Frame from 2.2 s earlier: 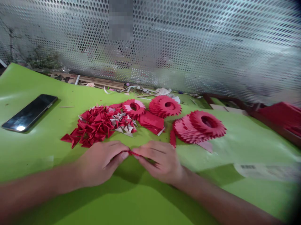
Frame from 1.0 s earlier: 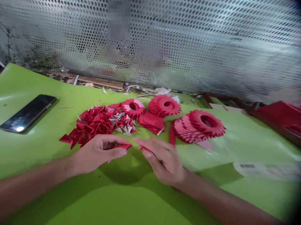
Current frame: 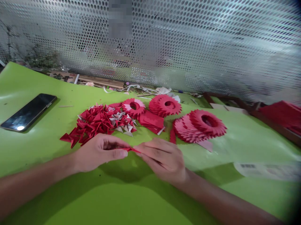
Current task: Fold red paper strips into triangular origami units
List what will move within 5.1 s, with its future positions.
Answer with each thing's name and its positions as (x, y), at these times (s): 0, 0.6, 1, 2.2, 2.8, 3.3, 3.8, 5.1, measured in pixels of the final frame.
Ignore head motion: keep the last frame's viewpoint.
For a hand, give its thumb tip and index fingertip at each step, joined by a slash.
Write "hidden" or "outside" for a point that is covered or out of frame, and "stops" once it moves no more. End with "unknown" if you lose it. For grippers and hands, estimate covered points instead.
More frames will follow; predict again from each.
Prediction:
red interlocked origami piece: (127, 149) (126, 149) (127, 149) (127, 150) (126, 154) (127, 151) (123, 153) (124, 158)
red triangular origami unit: (136, 151) (134, 154) (135, 154) (135, 152) (135, 152) (135, 153) (134, 155) (131, 157)
left hand: (130, 154)/(130, 150) (129, 153)/(128, 150) (129, 154)/(128, 151) (131, 155)/(130, 153) (130, 159)/(130, 156) (130, 155)/(130, 153) (129, 159)/(128, 157) (129, 161)/(132, 152)
right hand: (139, 151)/(134, 149) (138, 152)/(133, 152) (138, 153)/(132, 152) (140, 152)/(135, 150) (140, 151)/(135, 149) (140, 152)/(134, 151) (138, 153)/(133, 151) (131, 153)/(131, 162)

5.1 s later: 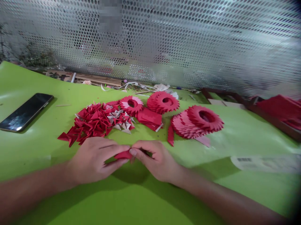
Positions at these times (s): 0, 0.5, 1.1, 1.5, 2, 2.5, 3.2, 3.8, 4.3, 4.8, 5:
red interlocked origami piece: (122, 156) (136, 190) (131, 186) (125, 173) (124, 161) (124, 153) (129, 169) (129, 170) (129, 168) (131, 167) (127, 171)
red triangular origami unit: hidden hidden (115, 133) (145, 158) (144, 158) (141, 162) (140, 174) (141, 174) (141, 173) (142, 175) (139, 176)
left hand: (127, 158)/(130, 150) (134, 195)/(140, 180) (131, 193)/(136, 182) (129, 181)/(135, 171) (128, 167)/(133, 159) (128, 163)/(132, 158) (132, 180)/(134, 175) (134, 181)/(134, 174) (132, 177)/(135, 173) (133, 178)/(134, 173) (133, 181)/(136, 176)
right hand: (129, 150)/(129, 159) (129, 136)/(130, 141) (116, 138)/(115, 138) (135, 163)/(135, 162) (136, 159)/(134, 159) (139, 161)/(133, 161) (144, 175)/(139, 172) (145, 173)/(139, 172) (146, 172)/(141, 171) (145, 171)/(142, 172) (144, 176)/(139, 174)

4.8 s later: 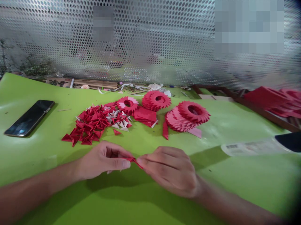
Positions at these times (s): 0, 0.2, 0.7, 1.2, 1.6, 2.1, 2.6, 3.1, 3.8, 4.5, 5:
red interlocked origami piece: (129, 159) (126, 163) (126, 160) (133, 168) (134, 180) (115, 150) (119, 146) (123, 145) (125, 153) (124, 154) (123, 154)
red triangular origami unit: (139, 164) (137, 165) (136, 158) hidden hidden hidden hidden hidden hidden hidden hidden
red triangular origami unit: hidden hidden hidden hidden (100, 132) (141, 138) (142, 149) (141, 147) (135, 155) stops
left hand: (132, 167)/(133, 164) (132, 170)/(135, 167) (130, 163)/(134, 157) (133, 171)/(139, 161) (128, 186)/(134, 175) (126, 149)/(126, 156) (128, 150)/(128, 145) (124, 143)/(132, 144) (127, 161)/(131, 158) (128, 163)/(132, 157) (129, 163)/(133, 158)
right hand: (142, 161)/(139, 161) (140, 165)/(136, 163) (137, 151)/(137, 162) (134, 140)/(136, 151) (98, 135)/(101, 133) (137, 139)/(135, 135) (137, 150)/(136, 150) (136, 148)/(135, 147) (138, 157)/(136, 154) stops

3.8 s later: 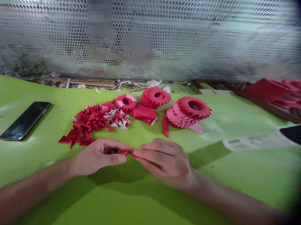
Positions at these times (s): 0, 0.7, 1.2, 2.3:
right hand: (138, 157)/(135, 154) (136, 154)/(134, 154) (137, 155)/(134, 156) (135, 161)/(135, 147)

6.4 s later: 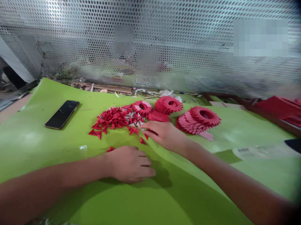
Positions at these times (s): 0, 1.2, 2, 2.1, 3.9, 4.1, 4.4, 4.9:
red triangular origami unit: (111, 149) (132, 159) (134, 154) (134, 149) hidden hidden (139, 155) (139, 158)
red triangular origami unit: (146, 136) (156, 136) (154, 144) (153, 143) (150, 144) (150, 145) (153, 147) (153, 145)
left hand: (147, 176)/(152, 173) (134, 154)/(129, 157) (144, 159)/(136, 156) (142, 155)/(138, 153) unknown
right hand: (145, 131)/(139, 130) (154, 135)/(150, 133) (152, 145)/(147, 142) (152, 146)/(147, 143) (149, 147)/(146, 145) (150, 147)/(146, 145) (153, 145)/(149, 142) (156, 146)/(151, 146)

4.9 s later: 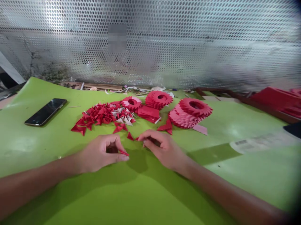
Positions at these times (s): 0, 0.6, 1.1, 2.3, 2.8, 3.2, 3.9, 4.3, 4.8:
red triangular origami unit: (124, 153) (125, 149) (125, 148) (128, 157) (116, 142) (125, 146) (130, 148) (127, 151) (130, 155)
red triangular origami unit: (140, 139) (139, 144) (139, 139) (141, 161) (141, 147) (141, 143) (140, 147) stops
left hand: (130, 158)/(121, 155) (127, 148)/(131, 147) (130, 155)/(129, 152) (131, 161)/(126, 158) (124, 145)/(114, 147) (125, 148)/(118, 152) (130, 155)/(120, 159) (125, 155)/(115, 163) (130, 161)/(116, 164)
right hand: (143, 140)/(138, 141) (136, 144)/(133, 145) (137, 142)/(133, 137) (130, 161)/(136, 168) (135, 145)/(131, 151) (137, 142)/(134, 137) (136, 147)/(135, 148) (136, 146)/(136, 149) (135, 146)/(138, 150)

